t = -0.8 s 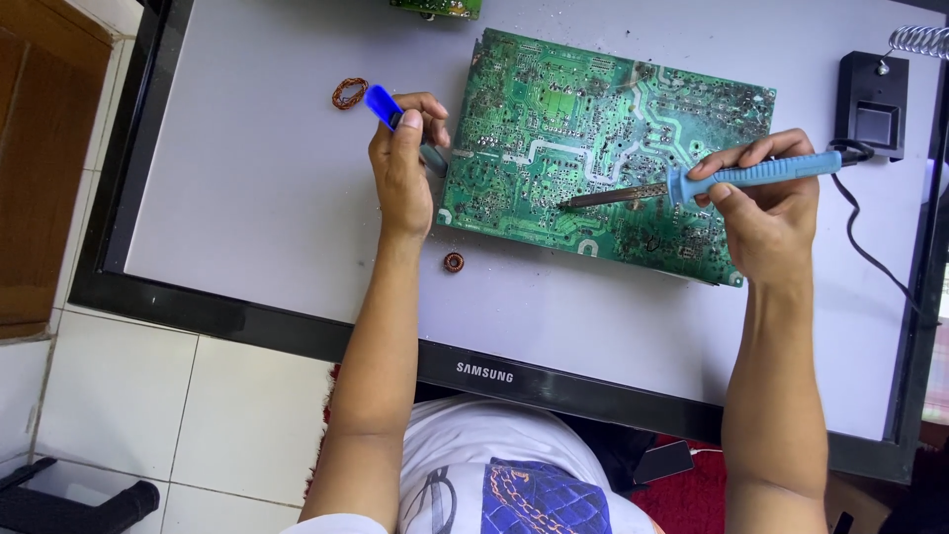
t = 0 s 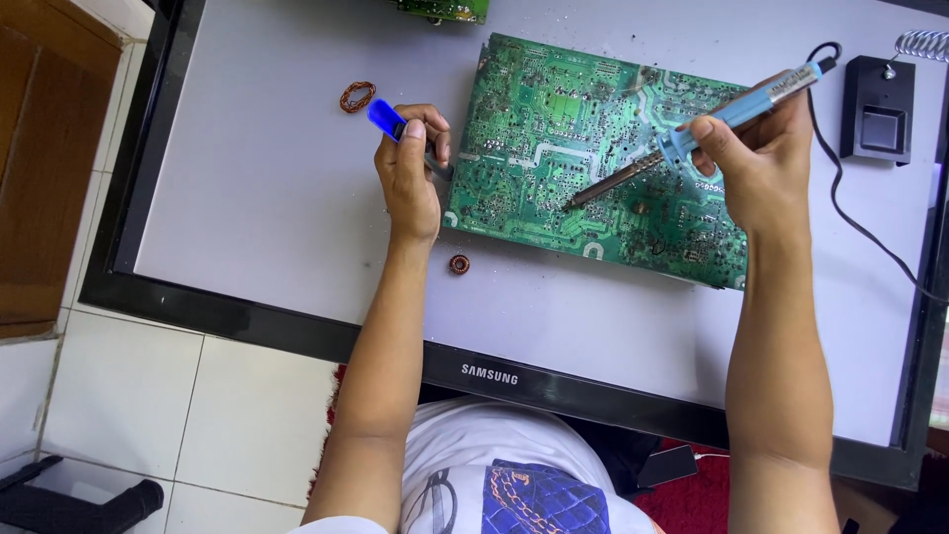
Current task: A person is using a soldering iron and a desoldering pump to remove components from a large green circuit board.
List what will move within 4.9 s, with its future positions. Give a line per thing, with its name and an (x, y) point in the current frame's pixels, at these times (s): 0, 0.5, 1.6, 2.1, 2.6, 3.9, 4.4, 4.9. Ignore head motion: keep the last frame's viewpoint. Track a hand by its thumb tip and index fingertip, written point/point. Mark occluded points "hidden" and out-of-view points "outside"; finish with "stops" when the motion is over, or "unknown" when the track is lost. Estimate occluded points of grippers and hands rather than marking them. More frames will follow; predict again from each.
light blue soldering iron: (697, 133) (698, 148) (699, 174) (697, 173) (695, 172) (718, 170) (700, 174) (700, 174)
blue desoldering pump: (406, 136) (410, 138) (419, 148) (466, 147) (520, 149) (442, 133) (419, 146) (417, 135)
left hand: (417, 125)/(443, 131) (420, 126)/(444, 132) (431, 138)/(453, 141) (495, 140)/(519, 143) (534, 139)/(563, 143) (481, 119)/(474, 103) (388, 133)/(434, 156) (415, 118)/(455, 139)
right hand: (693, 116)/(740, 106) (697, 142)/(724, 120) (714, 169)/(741, 153) (709, 156)/(735, 156) (712, 158)/(737, 149) (741, 151)/(777, 149) (721, 154)/(756, 150) (721, 155)/(759, 154)

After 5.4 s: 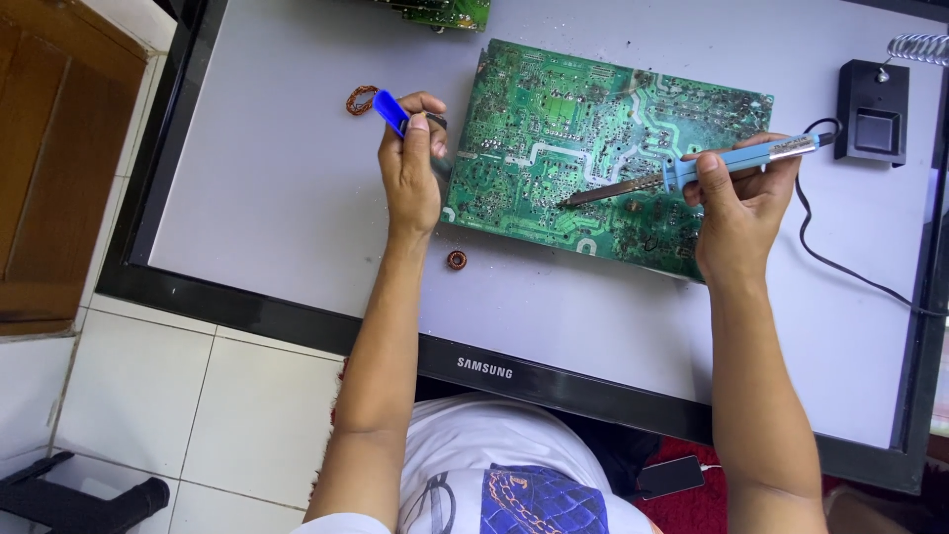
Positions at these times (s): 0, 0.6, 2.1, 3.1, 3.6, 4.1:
blue desoldering pump: (408, 129) (528, 153) (395, 136) (413, 128) (420, 135) (382, 135)
left hand: (418, 117)/(441, 113) (543, 142)/(575, 147) (393, 114)/(414, 117) (419, 114)/(445, 122) (428, 123)/(451, 125) (385, 121)/(408, 120)
right hand: (710, 153)/(746, 153) (736, 150)/(769, 151) (717, 153)/(747, 148) (701, 171)/(733, 151) (698, 175)/(734, 150) (716, 177)/(751, 156)

